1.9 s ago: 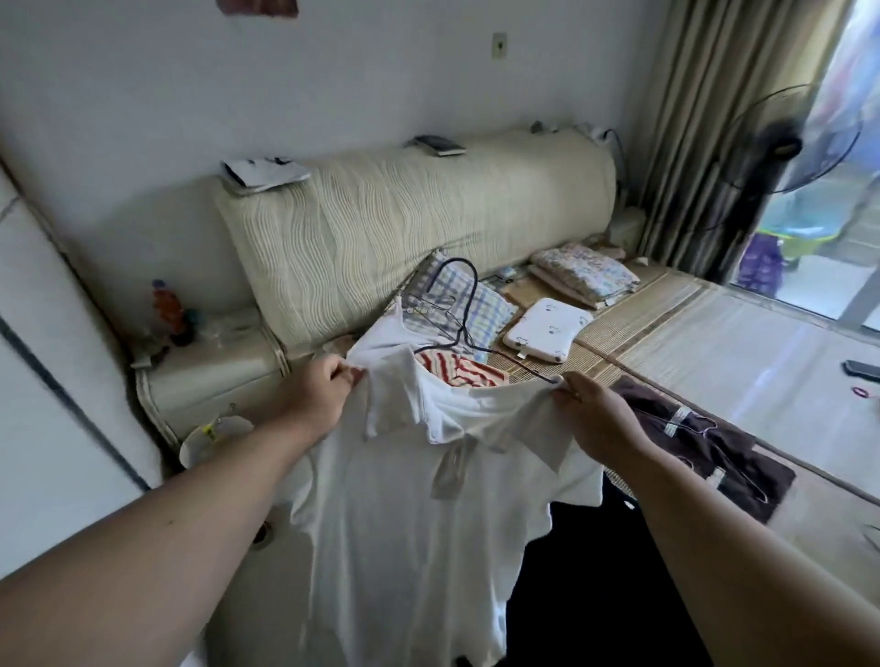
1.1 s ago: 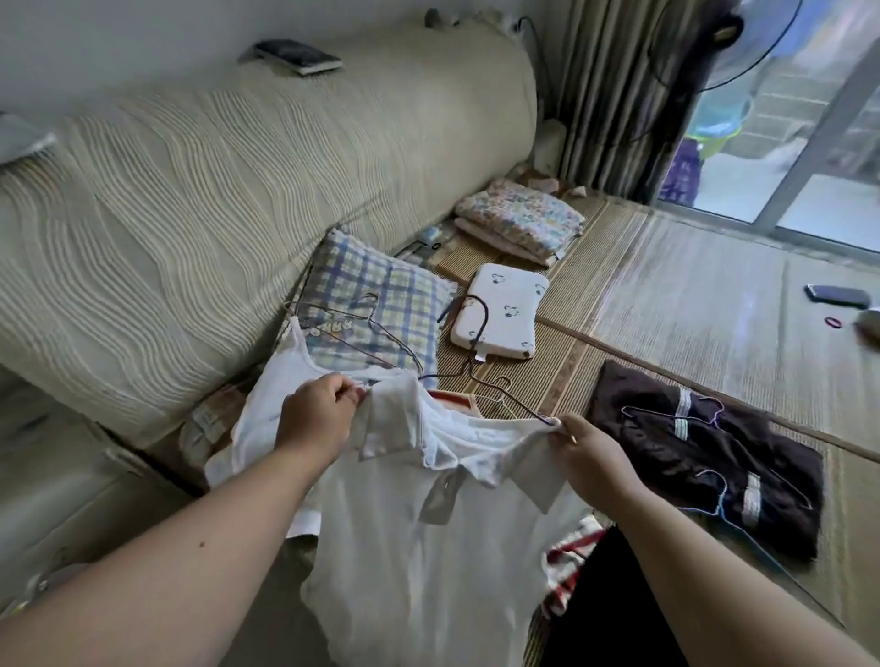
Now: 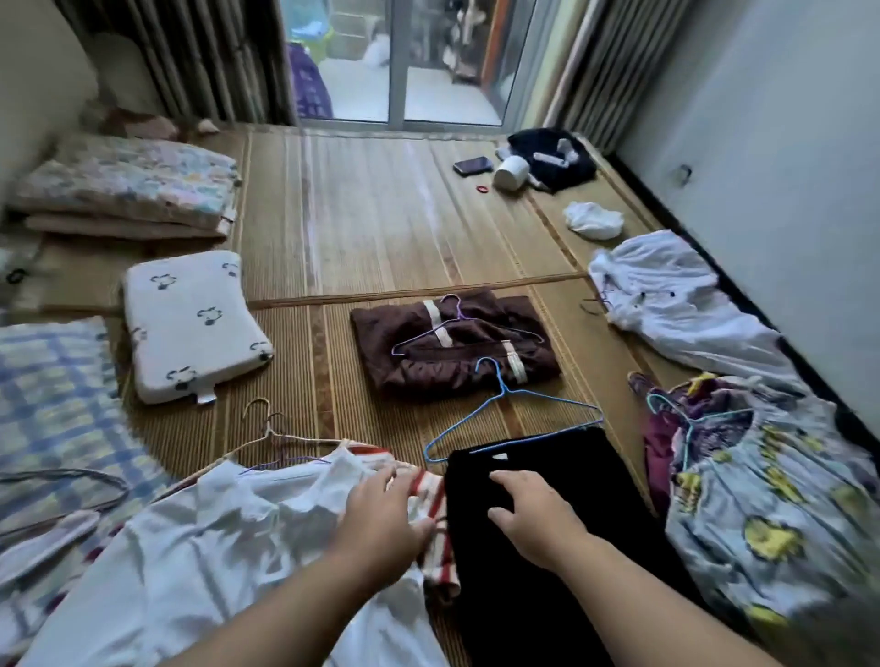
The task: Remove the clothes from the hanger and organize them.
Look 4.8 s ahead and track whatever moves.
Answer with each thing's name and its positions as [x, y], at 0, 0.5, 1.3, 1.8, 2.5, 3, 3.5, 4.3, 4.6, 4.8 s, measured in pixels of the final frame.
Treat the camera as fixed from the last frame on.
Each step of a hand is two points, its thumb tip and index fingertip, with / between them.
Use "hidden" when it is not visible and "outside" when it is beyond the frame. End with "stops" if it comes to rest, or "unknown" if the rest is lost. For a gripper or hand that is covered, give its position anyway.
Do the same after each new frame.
yellow cartoon print shorts on hanger: [763, 516] [763, 516] [767, 529] [840, 534] outside outside [838, 622] [588, 528] [640, 543] [640, 543]
left hand: [435, 509]/[418, 456] [789, 510]/[768, 469] [724, 490]/[690, 453] [743, 478]/[741, 483] outside outside [697, 459]/[707, 463] [503, 450]/[490, 439] [589, 476]/[561, 444] [727, 485]/[697, 446]
right hand: [486, 504]/[489, 468] [862, 521]/[854, 486] [786, 450]/[760, 394] [851, 437]/[844, 432] outside outside [827, 438]/[829, 459] [619, 434]/[608, 410] [668, 464]/[660, 435] [760, 472]/[744, 440]

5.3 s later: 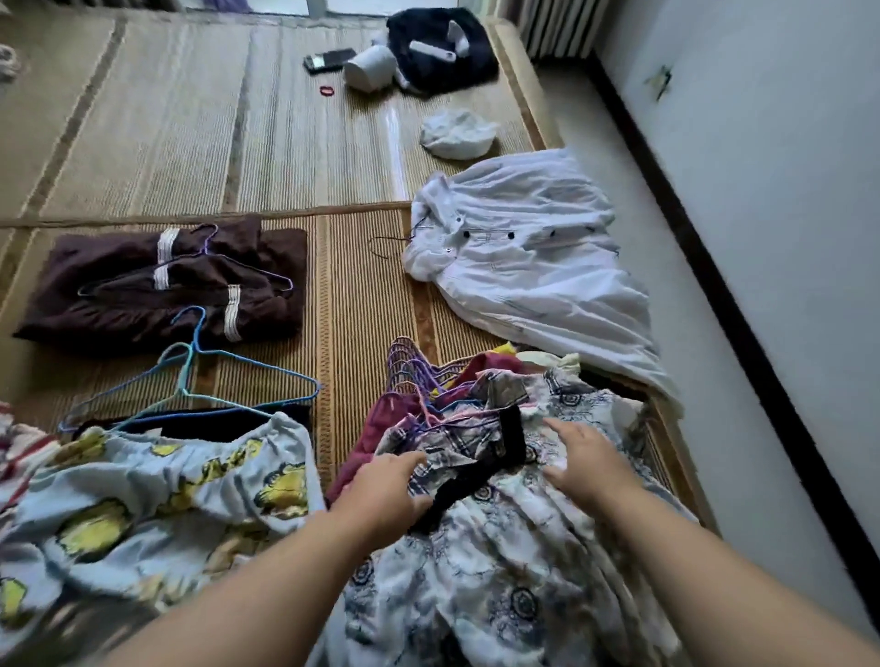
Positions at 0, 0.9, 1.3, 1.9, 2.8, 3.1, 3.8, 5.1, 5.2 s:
black-and-white patterned top on hanger: [502, 564] [505, 553] [533, 664] outside hidden outside outside outside outside
left hand: [435, 497]/[425, 445] [415, 494]/[383, 451] [389, 561]/[388, 562] outside unknown
right hand: [540, 467]/[545, 415] [524, 443]/[530, 432] [618, 483]/[608, 464] outside/[685, 646] unknown

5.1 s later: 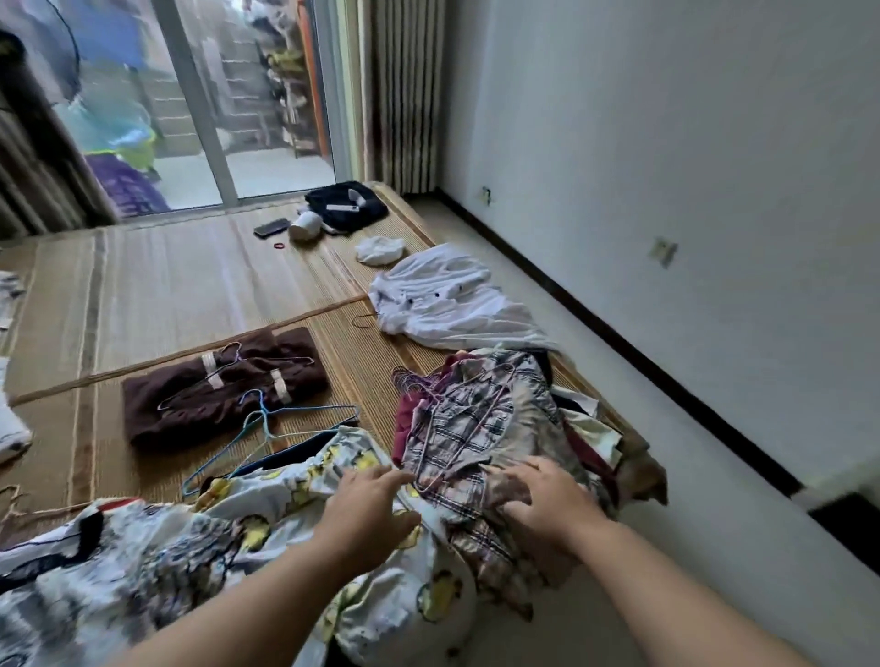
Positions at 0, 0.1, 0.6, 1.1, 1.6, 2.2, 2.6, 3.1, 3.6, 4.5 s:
beige camisole on pink hanger: [529, 447] [529, 447] [529, 447] [521, 444] [520, 453] [546, 426] [463, 512] outside hidden hidden
left hand: [424, 507]/[422, 466] [475, 481]/[466, 445] [478, 427]/[463, 407] [462, 419]/[440, 407] [447, 438]/[413, 428] [416, 423]/[426, 430] [229, 582]/[256, 600] unknown
right hand: [504, 500]/[502, 466] [547, 471]/[541, 442] [548, 407]/[536, 380] [508, 377]/[494, 355] [492, 372]/[493, 376] [481, 319]/[483, 323] [369, 367]/[376, 369] outside outside outside

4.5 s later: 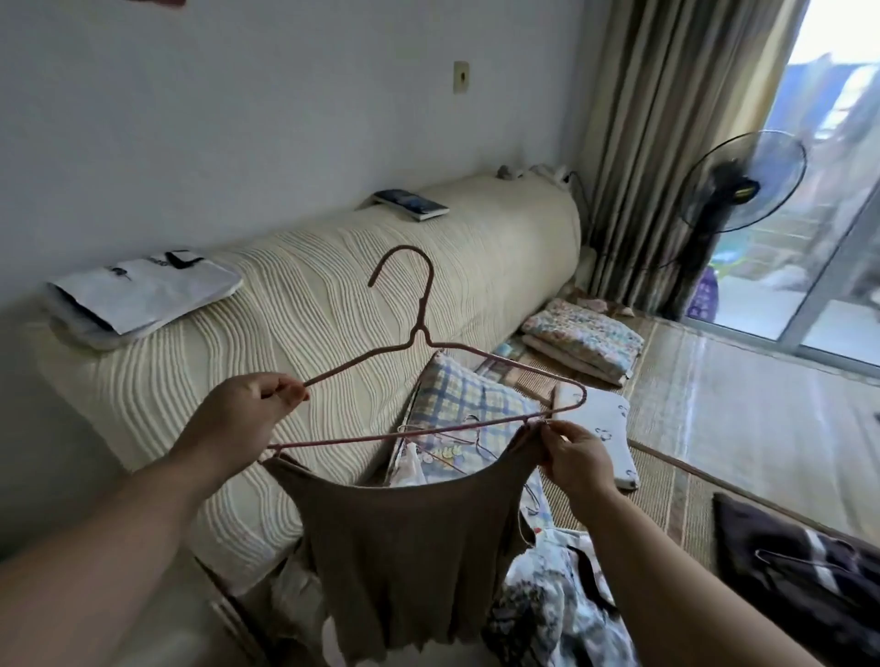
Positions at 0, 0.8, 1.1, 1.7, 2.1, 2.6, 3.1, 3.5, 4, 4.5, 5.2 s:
beige camisole on pink hanger: [406, 550] [356, 519] [342, 519] [395, 553] [441, 533] [443, 550] [443, 566] [443, 566] hidden hidden hidden
left hand: [305, 382]/[310, 393] [282, 358]/[285, 368] [272, 363]/[276, 375] [374, 413]/[374, 422] [425, 423]/[425, 430] [442, 443]/[434, 425] [499, 502]/[504, 470] outside unknown
right hand: [540, 425]/[531, 426] [519, 420]/[541, 382] [531, 432]/[587, 387] [564, 475]/[560, 493] [556, 478]/[552, 490] [518, 492]/[528, 486] [525, 528]/[527, 494] outside unknown

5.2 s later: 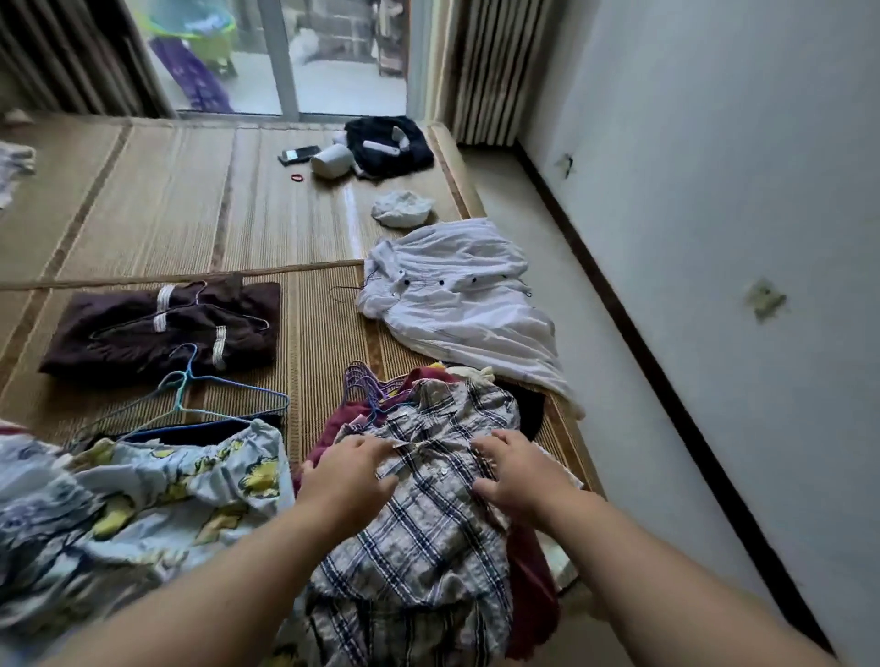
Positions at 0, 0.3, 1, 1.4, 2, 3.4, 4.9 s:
plaid shirt on blue hanger: [419, 529] [419, 529] [424, 485] [425, 482] [513, 448] [666, 230] [449, 289]
left hand: [404, 473]/[399, 439] [415, 455]/[396, 431] [360, 449]/[337, 427] [358, 460]/[339, 450] [456, 332]/[453, 352] [624, 171]/[621, 184] [427, 273]/[404, 285]
right hand: [471, 481]/[467, 437] [489, 432]/[474, 400] [418, 416]/[405, 390] [431, 399]/[421, 387] [598, 325]/[585, 309] [668, 112]/[658, 108] [422, 242]/[399, 241]

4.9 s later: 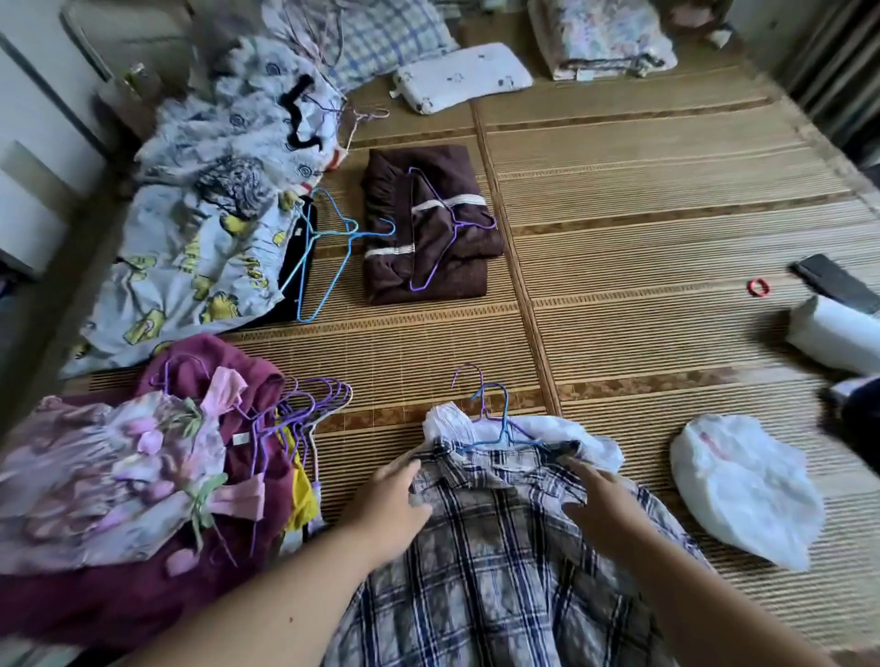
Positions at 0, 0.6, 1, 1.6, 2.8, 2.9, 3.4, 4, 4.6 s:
plaid shirt on blue hanger: [495, 578] [404, 619] stops
pink floral dress on hanger: [117, 481] [117, 481] [117, 481] [115, 468] outside outside outside outside outside
left hand: [431, 497]/[418, 450] [243, 561]/[275, 496] [16, 540]/[88, 498] [116, 500]/[155, 462] unknown
right hand: [563, 506]/[568, 455] [329, 563]/[358, 486] [77, 581]/[148, 514] [194, 508]/[226, 493] unknown

